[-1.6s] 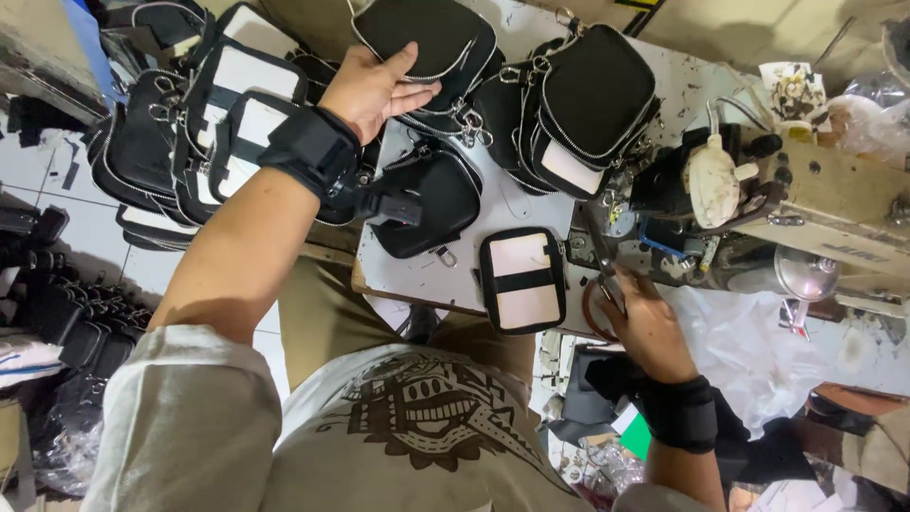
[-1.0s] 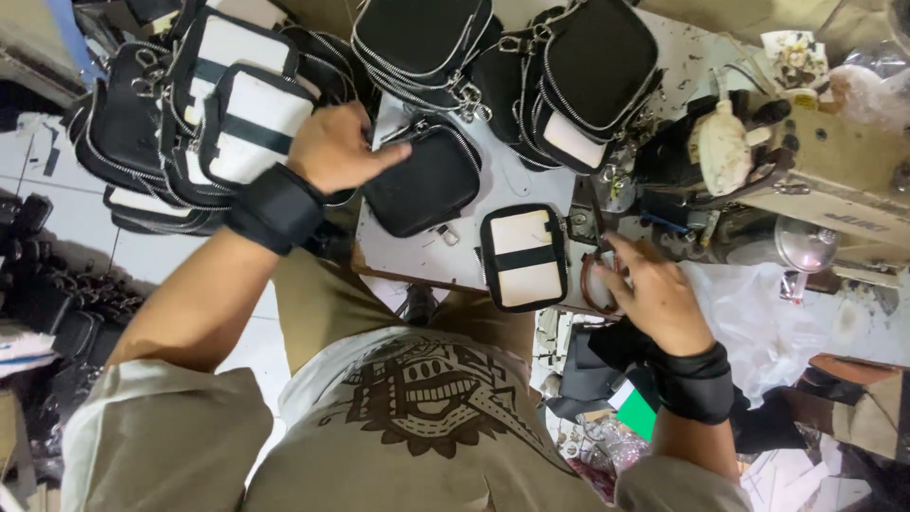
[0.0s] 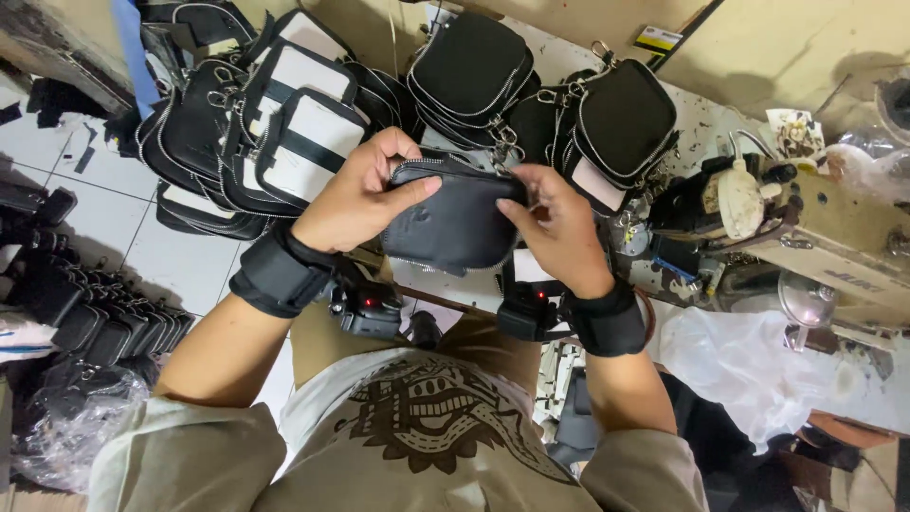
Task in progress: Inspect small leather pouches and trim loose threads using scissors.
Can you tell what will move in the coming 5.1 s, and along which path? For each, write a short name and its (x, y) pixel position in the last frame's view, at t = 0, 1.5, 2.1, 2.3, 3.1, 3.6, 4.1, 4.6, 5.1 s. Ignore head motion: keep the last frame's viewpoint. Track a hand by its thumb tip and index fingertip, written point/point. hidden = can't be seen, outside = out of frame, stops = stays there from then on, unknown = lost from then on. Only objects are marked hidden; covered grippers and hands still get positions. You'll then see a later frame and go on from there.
left hand: (430, 178)/(419, 160) (453, 191)/(458, 185) (444, 190)/(455, 185) (442, 192)/(451, 190) (452, 192)/(460, 198) (450, 188)/(455, 207) (447, 204)/(455, 212) (448, 196)/(456, 209) (448, 194)/(452, 212)
right hand: (508, 205)/(514, 173) (489, 197)/(504, 185) (498, 197)/(491, 194) (477, 213)/(459, 193) (489, 195)/(481, 191) (495, 196)/(485, 189) (498, 212)/(480, 204) (480, 199)/(477, 185) (486, 197)/(476, 195)

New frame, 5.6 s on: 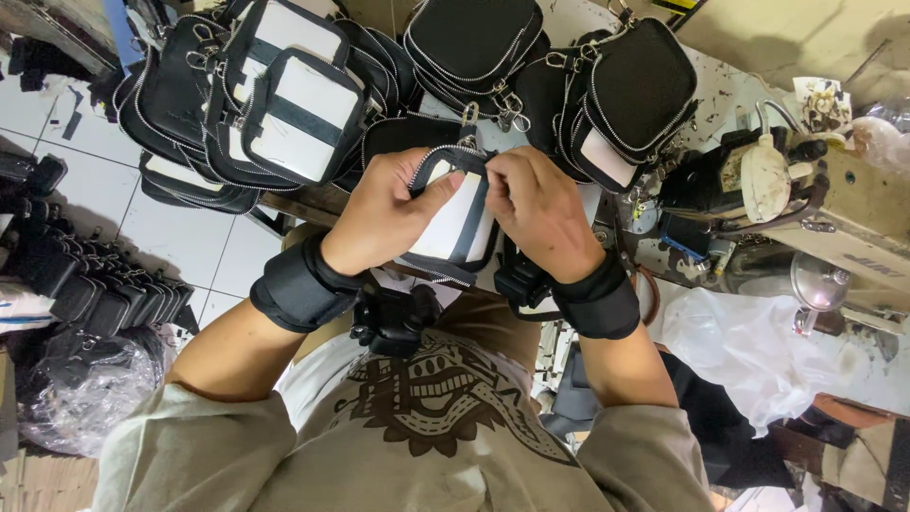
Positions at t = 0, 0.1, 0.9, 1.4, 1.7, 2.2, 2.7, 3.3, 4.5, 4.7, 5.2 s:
black zip pouch with white striped panel: (451, 212) (451, 212) (453, 182) (450, 182) (447, 198) (450, 190) (458, 212) (450, 214) stops
left hand: (453, 176)/(448, 201) (458, 174)/(456, 199) (454, 167)/(469, 164) (454, 167)/(465, 161) (448, 171)/(459, 174) (452, 166)/(458, 178) (454, 177)/(453, 196) (456, 176)/(465, 195) (451, 173)/(470, 152) (454, 176)/(474, 162) (453, 162)/(455, 185)
right hand: (499, 172)/(491, 172) (500, 174)/(495, 173) (488, 186)/(490, 184) (486, 182)/(486, 182) (482, 172)/(490, 173) (490, 188)/(483, 178) (510, 173)/(494, 164) (491, 174)/(483, 176) (489, 173)/(481, 168) (482, 174)/(478, 176) (489, 179)/(479, 173)

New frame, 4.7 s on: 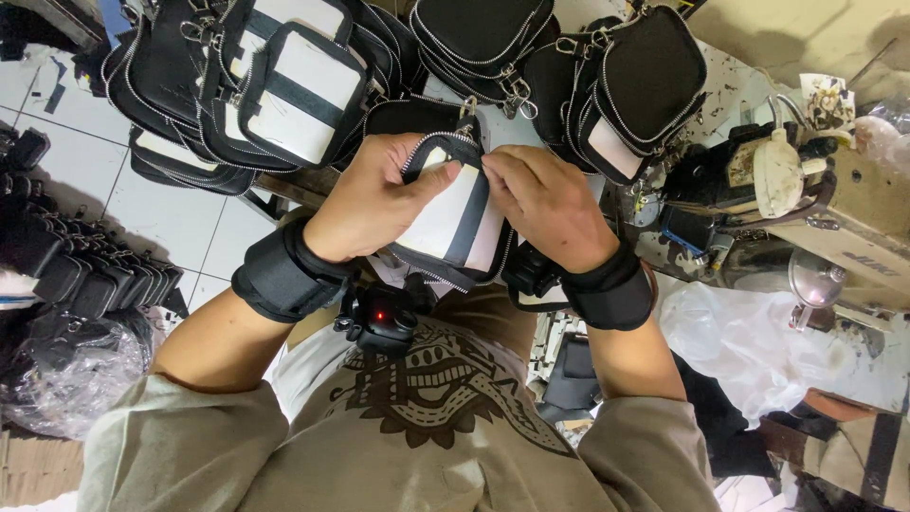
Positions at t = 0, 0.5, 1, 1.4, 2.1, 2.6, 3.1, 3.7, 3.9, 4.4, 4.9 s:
left hand: (461, 165)/(481, 150) (460, 150)/(462, 174) (466, 150)/(476, 169) (460, 164)/(478, 156) (460, 151)/(466, 173) (457, 159)/(465, 177) (458, 155)/(466, 177) (457, 157)/(458, 182) (454, 157)/(456, 181) (456, 156)/(465, 172) (454, 159)/(467, 170)
right hand: (489, 162)/(484, 165) (496, 169)/(485, 162) (494, 158)/(485, 169) (492, 165)/(483, 163) (498, 160)/(493, 158) (494, 161)/(488, 162) (496, 164)/(491, 161) (485, 164)/(481, 165) (505, 161)/(502, 156) (489, 164)/(474, 161) (488, 171)/(481, 167)

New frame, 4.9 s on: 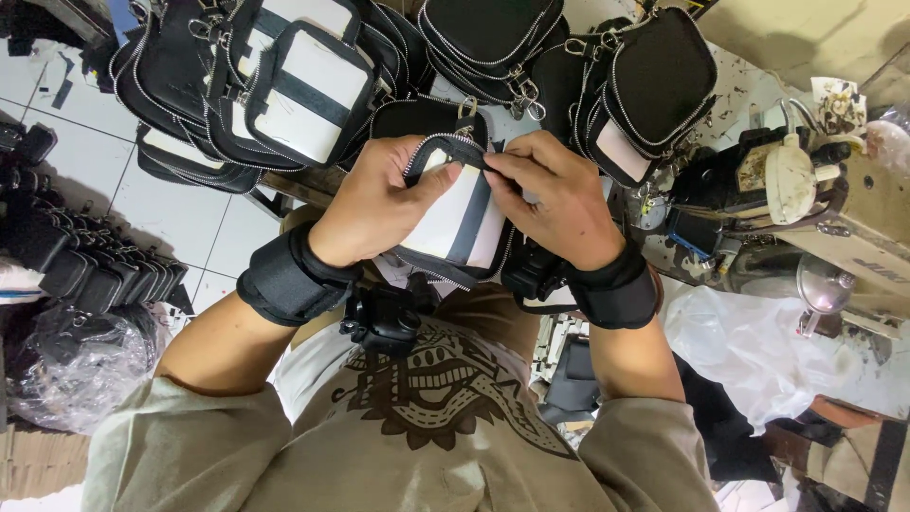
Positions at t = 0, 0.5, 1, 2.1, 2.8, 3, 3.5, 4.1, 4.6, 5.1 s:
right hand: (494, 171)/(487, 167) (500, 163)/(493, 162) (499, 165)/(495, 155) (497, 165)/(491, 161) (492, 169)/(487, 161) (499, 164)/(492, 161) (502, 162)/(498, 158) (512, 167)/(503, 153) (499, 162)/(490, 165) (539, 141)/(530, 145)

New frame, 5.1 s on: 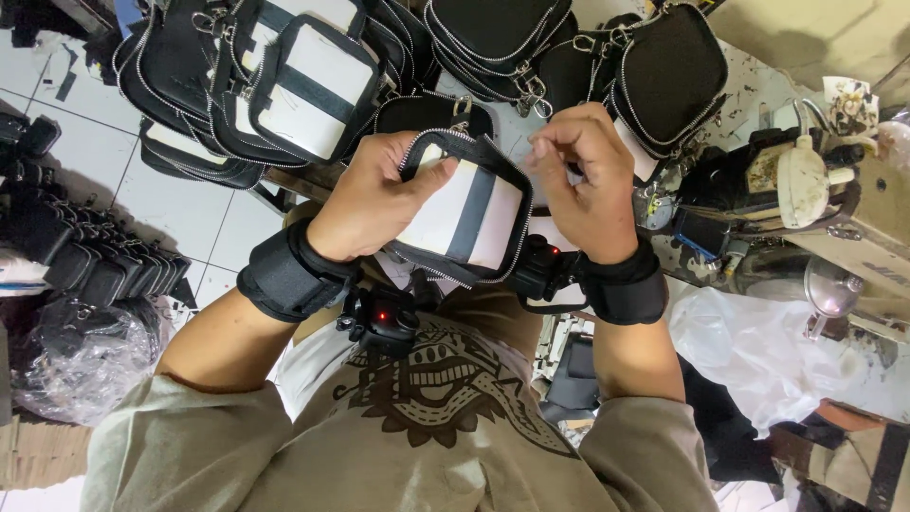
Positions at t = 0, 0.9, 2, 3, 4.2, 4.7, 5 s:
black zip pouch with white striped panel: (461, 208) (472, 188) (454, 205) (456, 205) (497, 104) (461, 169) (460, 183)
left hand: (457, 153)/(466, 170) (436, 150)/(439, 131) (465, 161)/(468, 148) (464, 154)/(463, 145) (485, 176)/(477, 133) (454, 150)/(458, 135) (450, 147)/(455, 139)
right hand: (546, 137)/(536, 141) (531, 161)/(559, 114) (512, 158)/(509, 158) (508, 162)/(508, 149) (547, 131)/(558, 123) (516, 145)/(524, 108) (520, 140)/(516, 121)

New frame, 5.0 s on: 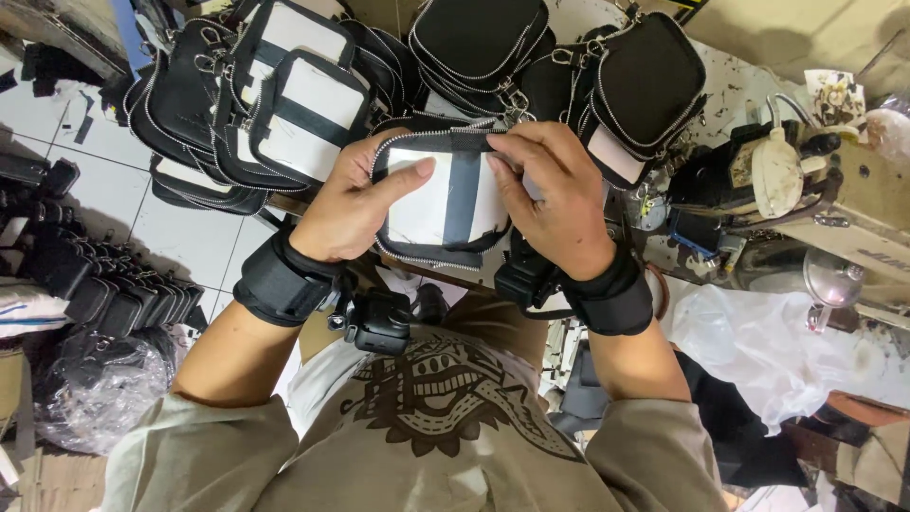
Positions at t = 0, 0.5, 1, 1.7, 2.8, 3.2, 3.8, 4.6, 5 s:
right hand: (495, 153)/(488, 136) (500, 151)/(490, 149) (496, 163)/(490, 153) (500, 159)/(494, 160) (491, 165)/(486, 154) (491, 167)/(490, 156) (511, 156)/(506, 148) (506, 157)/(497, 152) (502, 160)/(495, 151)

